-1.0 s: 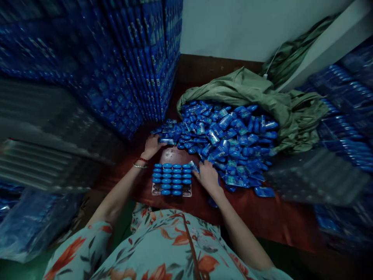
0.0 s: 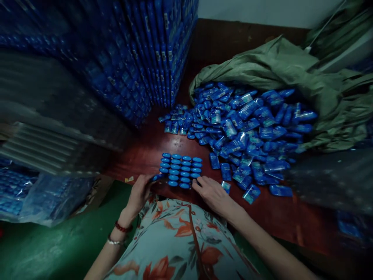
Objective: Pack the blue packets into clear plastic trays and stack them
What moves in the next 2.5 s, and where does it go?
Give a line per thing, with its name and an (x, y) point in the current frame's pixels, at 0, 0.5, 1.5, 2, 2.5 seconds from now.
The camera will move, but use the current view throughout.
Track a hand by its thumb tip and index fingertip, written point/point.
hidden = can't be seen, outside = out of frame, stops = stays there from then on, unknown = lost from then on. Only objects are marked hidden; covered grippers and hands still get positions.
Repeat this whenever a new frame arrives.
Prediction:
blue packet: (157, 177) (167, 177) stops
blue packet: hidden hidden (143, 153) (153, 182) (162, 184)
left hand: (151, 184)/(156, 177) (157, 183)/(169, 180) (146, 152)/(142, 148) (154, 185)/(152, 180) (157, 190)/(162, 187)
right hand: (200, 187)/(192, 186) (205, 186)/(201, 177) (211, 192)/(209, 187) (211, 193)/(212, 190) (210, 193)/(211, 186)

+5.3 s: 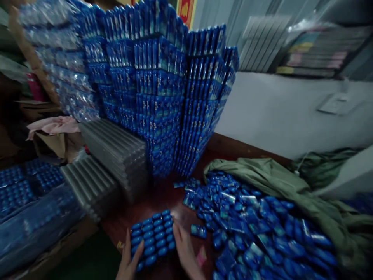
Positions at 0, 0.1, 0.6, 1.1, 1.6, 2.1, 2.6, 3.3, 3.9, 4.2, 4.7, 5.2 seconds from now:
clear plastic tray of blue packets: (153, 238) (152, 236) (161, 208) (175, 180) stops
clear plastic tray: hidden hidden hidden hidden hidden hidden hidden hidden outside (198, 277) (196, 269) (196, 269)
blue packet: hidden hidden hidden hidden hidden hidden hidden hidden (193, 255) (193, 255) (198, 252) (171, 233)
blue packet: hidden hidden hidden hidden hidden hidden hidden hidden hidden outside outside (195, 267)
right hand: (172, 225)/(167, 219) (173, 202)/(170, 200) (183, 198)/(178, 190) (187, 199)/(190, 198) (189, 195)/(190, 188) (195, 218)/(190, 211) outside outside outside outside outside (200, 271)/(195, 261)

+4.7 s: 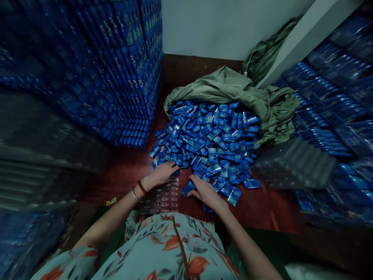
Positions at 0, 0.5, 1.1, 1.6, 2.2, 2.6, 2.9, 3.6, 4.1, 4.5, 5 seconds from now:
blue packet: (174, 172) (145, 174) (142, 176) (154, 179) (157, 179) (159, 179) (160, 178) (161, 175) stops
blue packet: (188, 188) (169, 181) (168, 179) (161, 178) (163, 177) (165, 176) (166, 175) (170, 174) stops
blue packet: hidden (157, 166) (157, 166) (157, 166) (157, 166) (157, 166) (157, 166) (156, 166) (144, 168) (158, 187) (159, 180)
blue packet: hidden (206, 197) (206, 197) (206, 197) (206, 197) (206, 197) (206, 197) (203, 199) (189, 189) (176, 182) (170, 182)
left hand: (172, 173)/(179, 170) (146, 176)/(148, 172) (145, 180)/(147, 176) (144, 190)/(153, 178) (156, 187)/(161, 187) (154, 185)/(164, 180) (156, 188)/(163, 183) (157, 167)/(150, 161) (145, 173)/(141, 161) (151, 194)/(155, 187) (155, 189)/(163, 183)
right hand: (190, 190)/(188, 182) (175, 183)/(171, 179) (175, 183)/(174, 176) (177, 185)/(167, 180) (173, 184)/(165, 182) (174, 183)/(167, 180) (171, 185)/(166, 183) (201, 200)/(206, 197) (196, 194)/(191, 187) (183, 187)/(173, 182) (178, 186)/(171, 182)

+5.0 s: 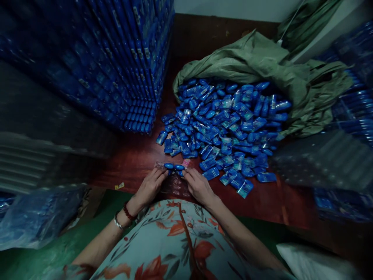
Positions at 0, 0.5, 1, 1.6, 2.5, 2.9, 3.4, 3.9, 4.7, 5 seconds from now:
blue packet: (168, 172) (178, 170) (188, 168) stops
blue packet: (180, 173) (190, 172) (201, 171) stops
blue packet: hidden hidden (161, 148) (152, 160) (178, 180) (187, 175) (190, 174) (195, 173) stops
blue packet: hidden (211, 174) (211, 174) (201, 182) (189, 179) (196, 175) (200, 175) (206, 176) stops
blue packet: hidden hidden hidden hidden hidden hidden hidden (171, 141) (185, 179) (187, 180)
blue packet: hidden hidden hidden hidden hidden hidden (211, 162) (212, 162) (209, 181) (200, 183)
left hand: (163, 178)/(171, 173) (169, 178)/(174, 176) (166, 154)/(163, 144) (148, 165)/(150, 159) (173, 183)/(179, 180) (176, 174)/(182, 172) (183, 179)/(188, 177) (171, 144)/(168, 137) (171, 182)/(177, 176) (176, 185)/(186, 180)
right hand: (188, 177)/(180, 172) (180, 176)/(174, 171) (209, 173)/(215, 165) (205, 183)/(205, 178) (191, 182)/(184, 177) (196, 178)/(189, 172) (197, 177)/(190, 170) (216, 166)/(211, 158) (212, 184)/(211, 175) (205, 190)/(197, 183)

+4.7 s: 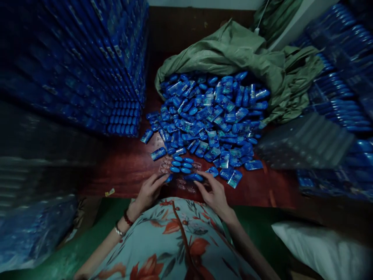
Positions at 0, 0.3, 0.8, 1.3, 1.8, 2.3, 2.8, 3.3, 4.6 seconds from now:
blue packet: (195, 177) (187, 180) (184, 180) (180, 181) stops
blue packet: (159, 154) (159, 154) (159, 154) (159, 154) (157, 154) (166, 190) (170, 186) (166, 174) (166, 174)
blue packet: (211, 173) (211, 173) (211, 173) (208, 176) (207, 178) (180, 189) (179, 186) (174, 181) (174, 181)
blue packet: hidden hidden hidden hidden hidden hidden hidden (160, 149) (141, 169)
blue packet: hidden hidden hidden hidden hidden (228, 176) (228, 176) (231, 176) (178, 191)
left hand: (160, 182)/(166, 176) (167, 184)/(175, 178) (167, 193)/(175, 186) (165, 180)/(172, 173) (153, 157)/(158, 151) (160, 198)/(166, 189) (170, 199)/(171, 186) (164, 153)/(164, 149) (135, 166)/(138, 172)
right hand: (200, 180)/(199, 171) (195, 186)/(187, 180) (188, 186)/(181, 180) (210, 177)/(204, 169) (207, 175)/(210, 171) (189, 194)/(180, 189) (183, 190)/(175, 183) (230, 177)/(241, 173) (187, 196)/(181, 190)

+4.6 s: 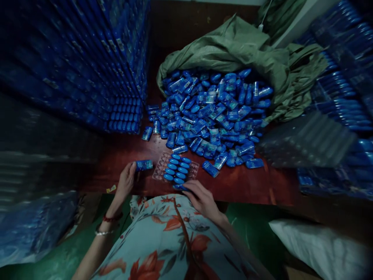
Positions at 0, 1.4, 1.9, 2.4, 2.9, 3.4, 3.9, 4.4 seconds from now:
blue packet: (144, 165) (169, 175) (164, 184) stops
blue packet: (181, 187) (180, 176) (176, 189) stops
blue packet: (147, 134) (147, 134) (147, 134) (146, 133) (153, 146) (161, 146) (159, 154) (160, 155)
blue packet: (210, 169) (210, 169) (208, 168) (214, 169) (199, 153) (191, 155) (189, 157) (189, 157)
left hand: (137, 163)/(139, 169) (167, 180)/(171, 181) (154, 162)/(157, 155) (150, 137)/(147, 130) (154, 148)/(153, 145) (161, 149)/(163, 140) (156, 159)/(161, 152) (154, 158)/(163, 150)
right hand: (189, 193)/(183, 186) (180, 186)/(172, 181) (208, 171)/(208, 163) (210, 172)/(213, 161) (196, 154)/(199, 151) (194, 157)/(189, 154) (196, 158)/(188, 153) (193, 159)/(191, 152)

